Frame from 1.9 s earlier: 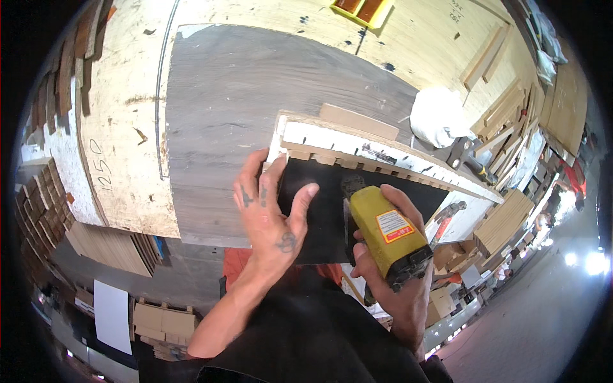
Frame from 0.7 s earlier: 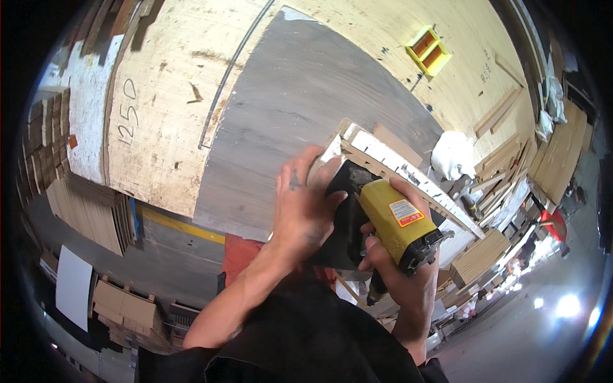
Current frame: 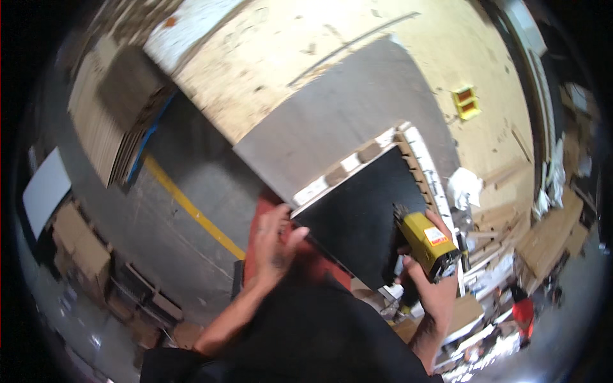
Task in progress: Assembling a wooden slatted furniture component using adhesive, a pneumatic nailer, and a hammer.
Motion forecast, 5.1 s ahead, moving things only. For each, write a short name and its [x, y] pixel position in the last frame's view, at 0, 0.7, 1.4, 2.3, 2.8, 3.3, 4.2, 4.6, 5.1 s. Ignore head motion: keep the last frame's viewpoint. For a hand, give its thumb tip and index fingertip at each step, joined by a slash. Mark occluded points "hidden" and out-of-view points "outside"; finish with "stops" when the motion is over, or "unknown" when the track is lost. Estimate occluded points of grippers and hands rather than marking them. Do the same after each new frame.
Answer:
yellow pneumatic nailer: [421, 244] [338, 256] [339, 249] [336, 249] [346, 257] [346, 269] [358, 271] [352, 271] [363, 279]
slatted wooden panel with black backing: [364, 215] [352, 207] [348, 206] [346, 203] [358, 207] [357, 212] [369, 215] [363, 211] [370, 212]
left hand: [303, 229]/[286, 204] [318, 226]/[304, 206] [318, 227]/[302, 205] [315, 228]/[303, 207] [329, 234]/[320, 225] [327, 244]/[325, 229] [347, 248]/[336, 236] [347, 253]/[338, 238] [354, 258]/[346, 245]
right hand: [410, 261]/[427, 218] [324, 275]/[338, 229] [330, 266]/[336, 216] [327, 265]/[334, 216] [337, 271]/[344, 226] [336, 280]/[345, 237] [349, 284]/[352, 244] [346, 285]/[350, 246] [356, 292]/[358, 255]

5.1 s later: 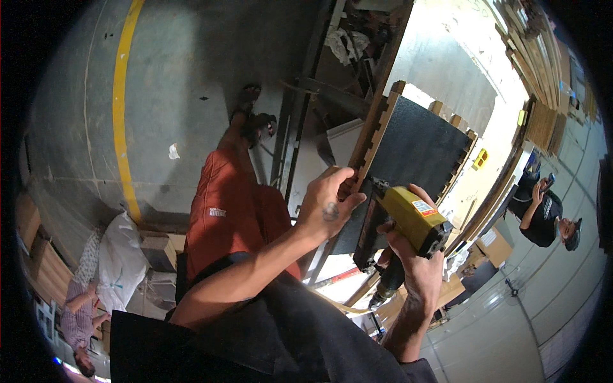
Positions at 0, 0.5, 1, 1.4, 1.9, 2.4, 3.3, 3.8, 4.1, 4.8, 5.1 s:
yellow pneumatic nailer: [407, 221] [400, 238] [397, 247] [388, 246] [380, 259] [375, 269] [361, 275] [362, 285] [354, 285] [350, 291] [341, 309]
slatted wooden panel with black backing: [410, 163] [410, 164] [409, 165] [410, 164] [407, 168] [405, 168] [402, 177] [400, 179] [398, 180] [396, 186] [396, 186]
left hand: [368, 197]/[357, 178] [365, 210]/[350, 191] [360, 218]/[346, 193] [350, 219]/[345, 201] [351, 233]/[338, 213] [341, 241]/[334, 221] [335, 246]/[328, 229] [333, 255]/[326, 238] [323, 256]/[331, 246] [312, 252]/[318, 239] [309, 209]/[305, 182]
right hand: [386, 236]/[411, 191] [382, 251]/[406, 209] [375, 256]/[399, 216] [369, 257]/[391, 221] [360, 272]/[384, 235] [355, 283]/[379, 246] [347, 285]/[364, 254] [347, 295]/[366, 264] [341, 297]/[360, 266] [337, 305]/[361, 276] [339, 309]/[355, 306]

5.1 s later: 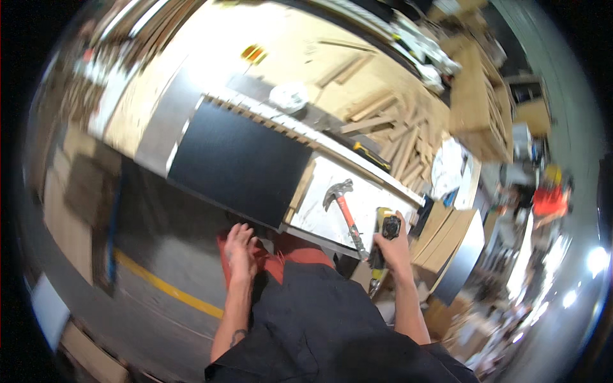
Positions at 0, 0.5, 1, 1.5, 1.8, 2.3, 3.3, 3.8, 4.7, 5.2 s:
yellow pneumatic nailer: [385, 232] [396, 218] stops
slatted wooden panel with black backing: [241, 165] [243, 167] [240, 165] [243, 146] [253, 121] [255, 117] [239, 133] [244, 142] [224, 172] [241, 156]
left hand: [243, 232]/[238, 223] [166, 164]/[167, 180] [174, 170]/[170, 187] [156, 142]/[156, 165] [172, 86]/[175, 93] [166, 78]/[187, 82] [149, 121]/[158, 90] [156, 119]/[165, 94] [161, 166]/[168, 156] [204, 219]/[214, 217]
right hand: [376, 235]/[397, 213] [330, 230]/[327, 241] [300, 222]/[285, 231] [319, 212]/[315, 213] [332, 174]/[342, 161] [336, 169]/[348, 157] [354, 207]/[375, 192] [324, 191]/[343, 179] [303, 192]/[302, 184] [271, 109]/[273, 102]

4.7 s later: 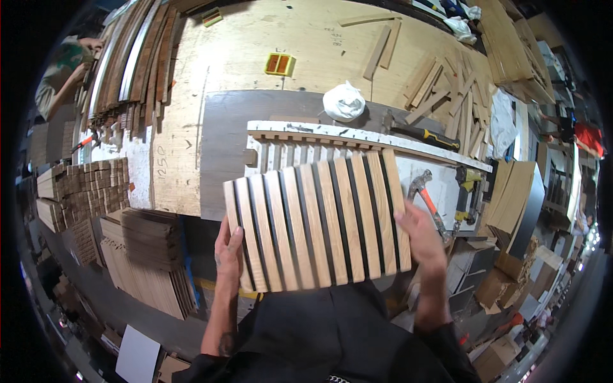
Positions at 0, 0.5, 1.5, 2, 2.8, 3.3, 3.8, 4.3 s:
slatted wooden panel with black backing: [318, 222] [320, 186] [321, 187] [328, 172] [326, 179] [309, 175] [310, 175] [302, 174]
claw hammer with orange handle: [427, 199] [427, 199] [427, 199] [427, 199] [427, 199] [440, 195] [432, 213] [431, 229]
left hand: [241, 228]/[239, 211] [300, 253]/[307, 244] [284, 169]/[270, 153] [284, 216]/[271, 191] [285, 154]/[274, 142] [269, 153]/[261, 142] [277, 144]/[265, 129] [270, 141]/[259, 127]
right hand: [394, 209]/[387, 196] [328, 126]/[325, 115] [368, 178]/[380, 155] [366, 218]/[378, 200] [441, 143]/[445, 132] [424, 206]/[428, 193] [408, 214]/[411, 214] [406, 228]/[409, 230]

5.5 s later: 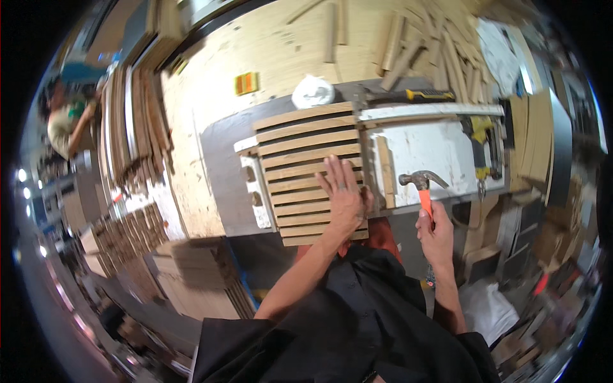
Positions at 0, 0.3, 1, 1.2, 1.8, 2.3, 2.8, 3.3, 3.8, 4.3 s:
slatted wooden panel with black backing: [311, 174] [320, 168] [333, 181] [317, 193] [318, 176] [312, 171] [320, 175] [307, 173] [312, 184] [315, 181]
claw hammer with orange handle: [425, 201] [370, 172] [238, 210] [237, 208] [411, 187] [407, 195] [421, 191] [384, 162] [229, 149] [244, 134]
left hand: [368, 189]/[345, 162] [377, 182]/[359, 159] [379, 174]/[362, 153] [362, 190]/[349, 161] [268, 153]/[257, 147] [265, 146]/[253, 136] [275, 151]/[264, 143] [277, 149]/[270, 141] [280, 149]/[272, 139] [280, 149]/[275, 142]
right hand: [423, 212]/[423, 207] [381, 181]/[384, 173] [249, 193]/[247, 192] [252, 193]/[248, 191] [409, 197]/[414, 190] [402, 206]/[407, 193] [416, 197]/[417, 192] [386, 168]/[393, 157] [246, 137]/[246, 129] [270, 131]/[266, 119]

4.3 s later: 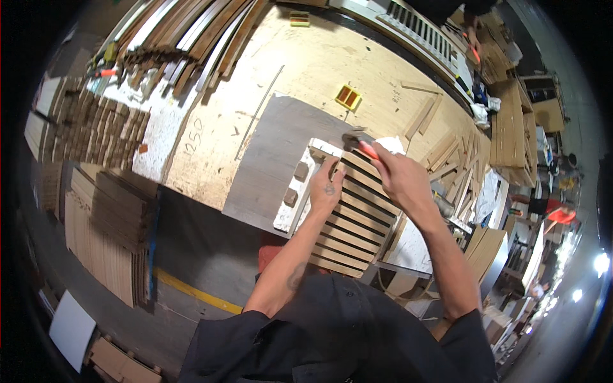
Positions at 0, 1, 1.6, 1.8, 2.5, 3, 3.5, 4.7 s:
slatted wooden panel with black backing: [354, 215] [335, 204] [345, 207] [340, 205] stops
claw hammer with orange handle: [372, 153] [407, 203] [406, 229] [398, 225] [397, 240] [399, 224] [393, 234] [388, 231]
left hand: [342, 172]/[336, 162] [337, 140]/[321, 133] [338, 168]/[323, 159] [330, 163]/[317, 158] [324, 179]/[315, 170] [324, 169]/[316, 154] [321, 178]/[311, 164] [318, 172]/[307, 166]
right hand: [382, 166]/[381, 153] [408, 208]/[404, 207] [402, 231]/[396, 231] [393, 229]/[388, 229] [394, 244]/[388, 246] [395, 226]/[390, 227] [388, 238]/[383, 237] [385, 240]/[394, 231]

